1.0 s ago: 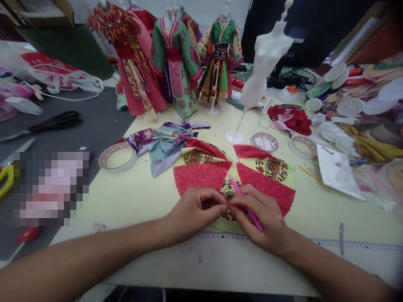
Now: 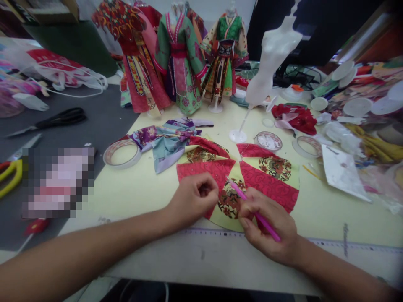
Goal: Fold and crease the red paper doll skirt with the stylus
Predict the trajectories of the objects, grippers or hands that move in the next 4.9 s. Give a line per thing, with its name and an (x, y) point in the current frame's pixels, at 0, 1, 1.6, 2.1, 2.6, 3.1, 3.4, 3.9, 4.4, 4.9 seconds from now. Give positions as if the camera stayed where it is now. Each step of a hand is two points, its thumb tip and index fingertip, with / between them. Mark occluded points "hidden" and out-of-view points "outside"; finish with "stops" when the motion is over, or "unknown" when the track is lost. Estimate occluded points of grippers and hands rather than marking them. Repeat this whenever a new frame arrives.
pink stylus: (253, 210) (242, 201) (240, 201) (250, 194) (267, 193) (283, 186) (281, 190) (270, 227) (273, 209) (279, 181)
thin white tape strip: hidden (216, 186) (216, 184) (214, 180) (214, 178) (213, 172) hidden hidden hidden hidden
left hand: (219, 197)/(220, 200) (226, 192)/(219, 185) (226, 192)/(219, 183) (223, 188)/(216, 180) (222, 185)/(216, 178) (221, 178)/(215, 172) (215, 182)/(214, 176) (198, 179)/(203, 173) (196, 170)/(197, 162) (233, 173)/(228, 164)
right hand: (243, 213)/(242, 220) (236, 205)/(225, 192) (234, 206)/(226, 193) (244, 201)/(233, 185) (261, 194)/(254, 177) (275, 187)/(274, 181) (277, 195)/(266, 184) (276, 233)/(256, 220) (274, 217)/(259, 201) (278, 181)/(272, 176)

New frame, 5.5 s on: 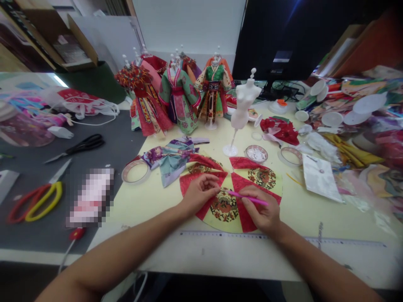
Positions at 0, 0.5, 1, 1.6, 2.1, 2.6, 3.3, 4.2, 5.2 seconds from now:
pink stylus: (247, 198) (245, 198) (244, 198) (249, 194) (245, 193) (242, 193) (242, 192) (243, 193) (245, 191)
left hand: (221, 188)/(218, 181) (222, 189)/(219, 182) (222, 190)/(220, 183) (220, 188)/(217, 181) (218, 186)/(217, 182) (217, 187)/(218, 184) (218, 190)/(223, 189) (221, 196)/(228, 189) (220, 189)/(224, 181)
right hand: (244, 200)/(240, 196) (242, 200)/(237, 197) (242, 201)/(237, 197) (246, 195)/(242, 193) (242, 193)/(241, 193) stops

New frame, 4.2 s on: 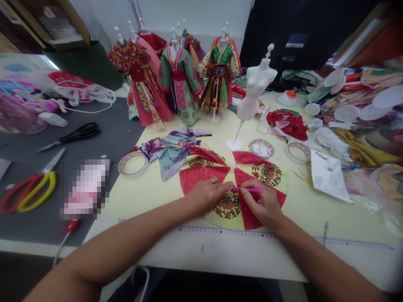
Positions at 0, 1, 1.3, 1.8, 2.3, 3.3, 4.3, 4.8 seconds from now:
left hand: (223, 192)/(230, 184) (222, 185)/(227, 177) (222, 186)/(227, 178) (220, 186)/(227, 178) (225, 193)/(231, 186) (219, 180)/(223, 171) stops
right hand: (242, 189)/(241, 190) (245, 188)/(244, 188) (243, 189)/(242, 189) (244, 190)/(242, 189) (246, 189)/(244, 188) (247, 197)/(244, 194) stops

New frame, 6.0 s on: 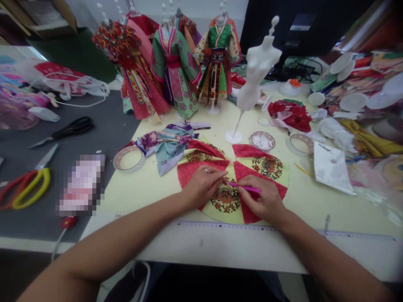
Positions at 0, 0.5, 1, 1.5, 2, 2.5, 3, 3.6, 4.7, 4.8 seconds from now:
pink stylus: (244, 187) (251, 190) (253, 189) (257, 183) (246, 189) (241, 194) (244, 202) (246, 204) (246, 199) (246, 199)
left hand: (223, 181)/(231, 174) (221, 183)/(234, 178) (221, 184)/(233, 179) (223, 176)/(224, 162) (231, 190)/(231, 170) (236, 199)/(229, 170) (236, 207)/(235, 177) (235, 202)/(239, 187) (227, 202)/(234, 197) (227, 203)/(233, 198)
right hand: (241, 189)/(238, 187) (246, 191)/(243, 191) (249, 190)/(246, 190) (252, 186)/(246, 180) (240, 197)/(236, 188) (235, 202)/(231, 195) (237, 207)/(233, 205) (239, 208)/(235, 209) (239, 202)/(236, 202) (239, 202)/(236, 202)

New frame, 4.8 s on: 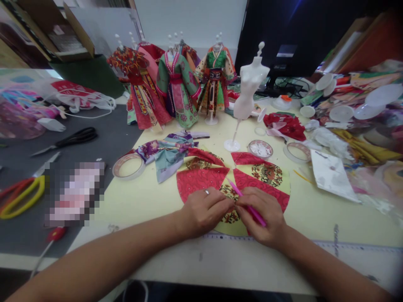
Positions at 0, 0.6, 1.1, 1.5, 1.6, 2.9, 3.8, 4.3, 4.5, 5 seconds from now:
pink stylus: (247, 204) (249, 200) (248, 201) (248, 201) (248, 201) (247, 200) (273, 170) (284, 176) (280, 180) (255, 211)
left hand: (228, 209)/(234, 203) (234, 206)/(233, 206) (234, 206)/(234, 207) (233, 205)/(236, 191) (233, 205)/(236, 193) (233, 203)/(234, 206) (218, 197)/(217, 202) (192, 197)/(193, 197) (193, 191)/(196, 190) (192, 155)/(191, 160)
right hand: (241, 207)/(237, 207) (242, 207)/(239, 203) (241, 206)/(237, 203) (241, 206)/(238, 204) (241, 205)/(238, 204) (239, 206)/(236, 202) (262, 177)/(257, 167) (279, 190)/(272, 184) (279, 198)/(271, 192) (261, 231)/(248, 222)

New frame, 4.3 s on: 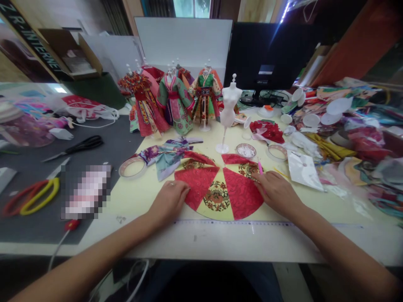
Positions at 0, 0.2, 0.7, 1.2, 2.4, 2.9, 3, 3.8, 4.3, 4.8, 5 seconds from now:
red and yellow circular doll skirt: (220, 184) (220, 182) (220, 180) (218, 183) (215, 174) stops
pink stylus: (261, 170) (259, 174) (238, 199) (223, 170) (256, 176) (254, 165) (244, 171) (232, 176) stops
left hand: (187, 190)/(188, 191) (188, 185)/(191, 185) (187, 157)/(187, 161) (192, 178)/(189, 183) (190, 169)/(191, 174) (214, 175)/(214, 180) (215, 179)/(213, 184) (215, 190)/(217, 194) (216, 191)/(218, 194) (216, 189)/(221, 187) (216, 190)/(221, 189)
right hand: (257, 181)/(252, 178) (258, 189)/(253, 185) (242, 214)/(233, 208) (228, 181)/(220, 178) (251, 185)/(244, 180) (242, 173)/(238, 168) (235, 178)/(231, 174) (224, 189)/(220, 185) (223, 190)/(221, 188) stops

